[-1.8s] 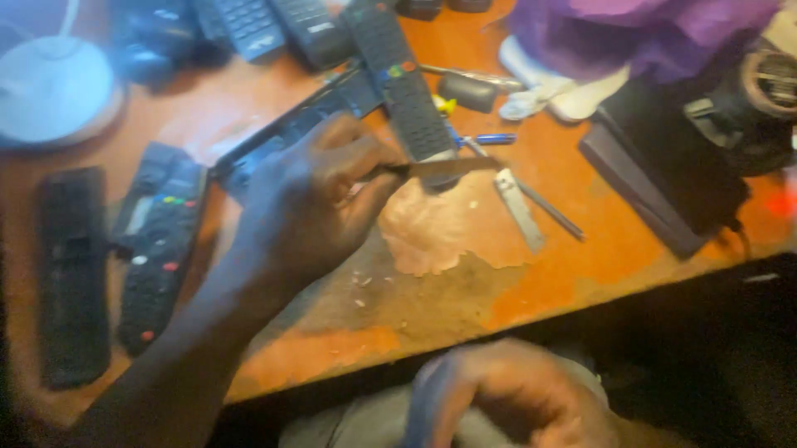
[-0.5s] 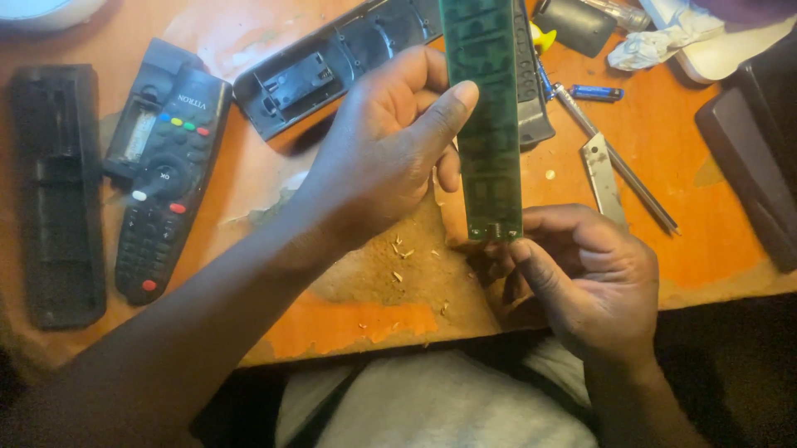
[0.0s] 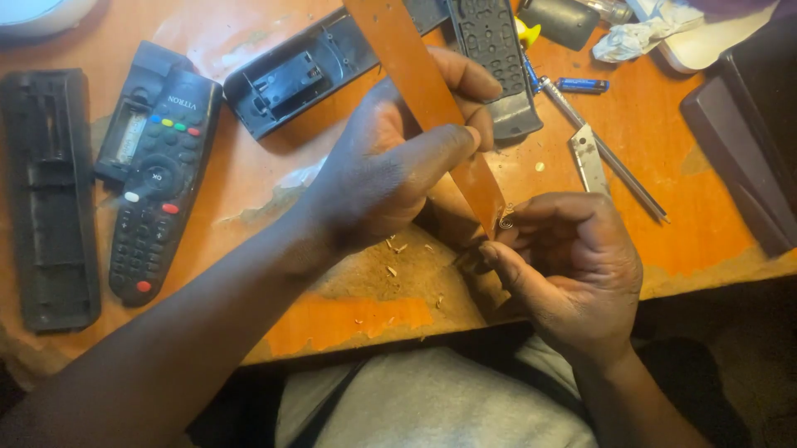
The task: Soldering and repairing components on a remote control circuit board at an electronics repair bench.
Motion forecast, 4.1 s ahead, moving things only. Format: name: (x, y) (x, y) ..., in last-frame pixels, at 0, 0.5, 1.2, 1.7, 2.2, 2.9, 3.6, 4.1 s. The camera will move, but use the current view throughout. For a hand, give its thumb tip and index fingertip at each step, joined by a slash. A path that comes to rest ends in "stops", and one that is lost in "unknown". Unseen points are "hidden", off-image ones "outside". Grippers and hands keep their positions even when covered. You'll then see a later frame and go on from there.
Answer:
green remote control circuit board: (423, 93) (420, 90) (469, 115) (472, 106) (464, 110) (469, 113) (483, 116) (484, 118)
left hand: (470, 138)/(489, 98) (463, 139)/(495, 103) (514, 144)/(497, 115) (515, 156)/(505, 177) (516, 149)/(507, 165) (515, 149)/(505, 176) (519, 220)/(518, 243) (499, 230)/(514, 254)
right hand: (486, 253)/(526, 215) (490, 253)/(544, 211) (521, 231)/(529, 201) (565, 225)/(532, 207) (566, 226)/(542, 214) (570, 225)/(551, 222) (569, 221)/(550, 222) (564, 220)/(549, 220)

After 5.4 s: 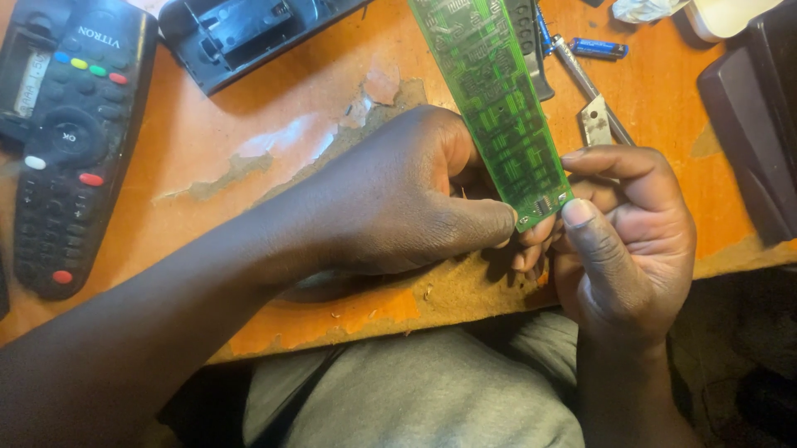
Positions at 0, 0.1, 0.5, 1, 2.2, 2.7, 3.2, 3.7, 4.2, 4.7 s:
green remote control circuit board: (492, 100) (491, 101) (490, 104) (489, 104) (488, 99) (480, 86) (430, 29) (386, 43) (391, 34) (391, 37)
flat metal utility blade: (596, 123) (596, 123) (596, 123) (596, 123) (596, 123) (596, 123) (602, 138) (574, 147) (594, 144) (561, 153)
left hand: (516, 222)/(526, 247) (512, 224)/(531, 245) (508, 224)/(529, 248) (507, 220)/(522, 242) (498, 222)/(506, 249) (561, 224)/(533, 265) (544, 172)/(525, 198) (535, 170)/(454, 230) (521, 162)/(462, 203) (510, 155)/(487, 202)
right hand: (570, 205)/(570, 168) (567, 205)/(570, 169) (564, 208)/(567, 168) (563, 207)/(565, 165) (556, 216)/(563, 162) (592, 213)/(561, 207) (600, 175)/(629, 141) (578, 155)/(581, 139) (582, 169)/(587, 141) (555, 165)/(555, 185)

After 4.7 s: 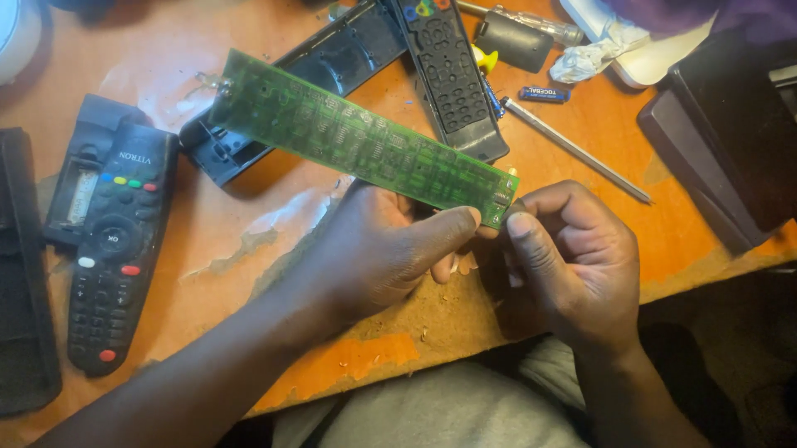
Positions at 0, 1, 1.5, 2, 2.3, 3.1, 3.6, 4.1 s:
green remote control circuit board: (361, 141) (343, 137) stops
left hand: (470, 218)/(456, 259) (467, 220)/(442, 236) (464, 223)/(431, 237) (465, 220)/(442, 237) (465, 219)/(441, 237) (465, 220)/(438, 238) (465, 222)/(436, 238) (466, 223)/(431, 238)
right hand: (514, 218)/(519, 232) (502, 222)/(503, 227) (502, 221)/(502, 232) stops

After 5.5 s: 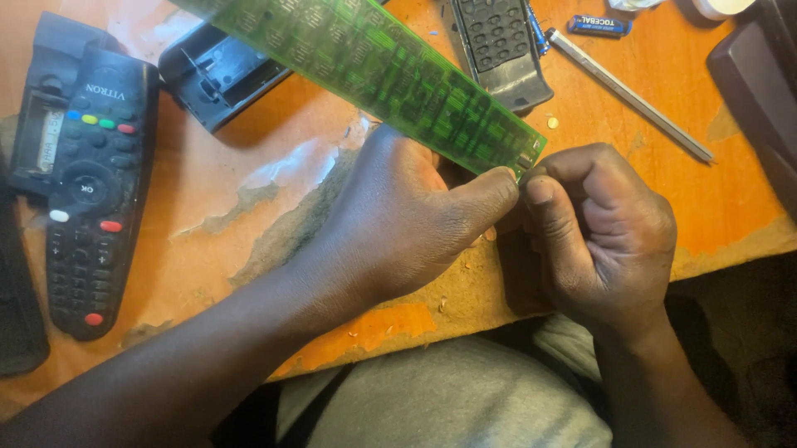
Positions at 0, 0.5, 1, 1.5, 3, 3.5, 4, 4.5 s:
left hand: (497, 175)/(459, 190) (501, 174)/(472, 197) (503, 174)/(475, 193) (497, 176)/(491, 191) (492, 182)/(480, 201) (493, 180)/(483, 191) (493, 177)/(495, 183) (495, 179)/(488, 189)

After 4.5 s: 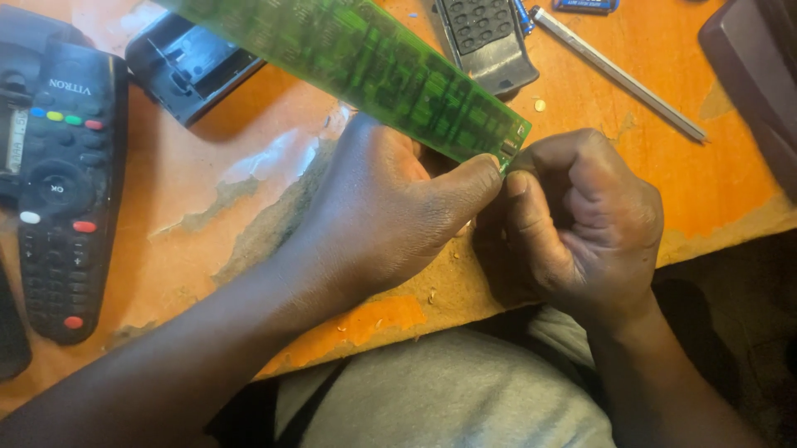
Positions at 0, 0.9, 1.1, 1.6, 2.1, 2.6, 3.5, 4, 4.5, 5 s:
green remote control circuit board: (351, 53) (360, 57) (357, 57) (365, 62) (367, 61) (340, 42) (349, 51) (338, 64) (328, 69) (324, 68)
flat metal utility blade: hidden hidden hidden hidden hidden (585, 152) (550, 154) (546, 152) hidden hidden
left hand: (481, 165)/(474, 176) (480, 167)/(466, 182) (481, 165)/(469, 181) (479, 174)/(450, 195) (480, 169)/(464, 185) (491, 165)/(457, 207) (519, 155)/(504, 213) (518, 157)/(506, 209) (505, 172)/(473, 216) (494, 174)/(475, 208)
right hand: (513, 174)/(520, 182) (511, 173)/(520, 178) (513, 180)/(520, 185) (513, 170)/(522, 178) (515, 174)/(522, 184) (560, 159)/(569, 160) (549, 168)/(542, 183) (547, 157)/(544, 180) (536, 164)/(537, 176) (527, 167)/(527, 180)

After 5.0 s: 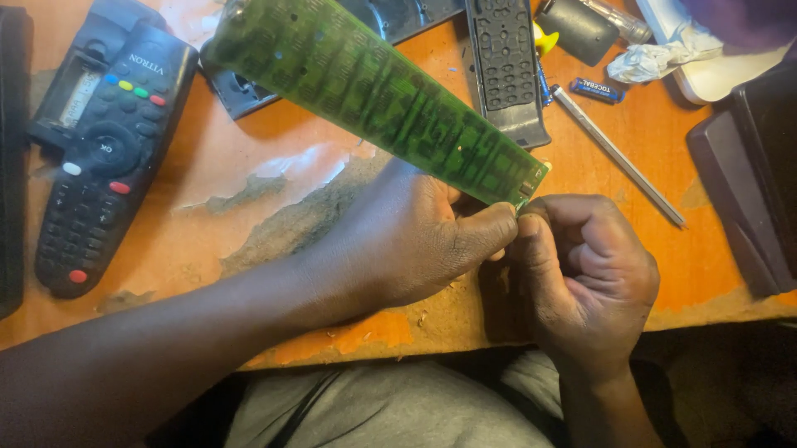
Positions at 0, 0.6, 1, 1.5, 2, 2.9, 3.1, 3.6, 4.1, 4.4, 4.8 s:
left hand: (501, 216)/(480, 242) (505, 212)/(474, 234) (505, 213)/(466, 232) (502, 213)/(459, 226) (502, 213)/(460, 237) (505, 214)/(480, 250) (506, 213)/(481, 246) (504, 215)/(488, 245) (505, 214)/(481, 251) stops
right hand: (530, 216)/(527, 229) (533, 217)/(527, 226) (533, 215)/(530, 224) (532, 218)/(529, 224) (532, 216)/(529, 222) (537, 212)/(533, 223) (536, 215)/(535, 222) (538, 213)/(535, 223) (541, 213)/(537, 218) stops

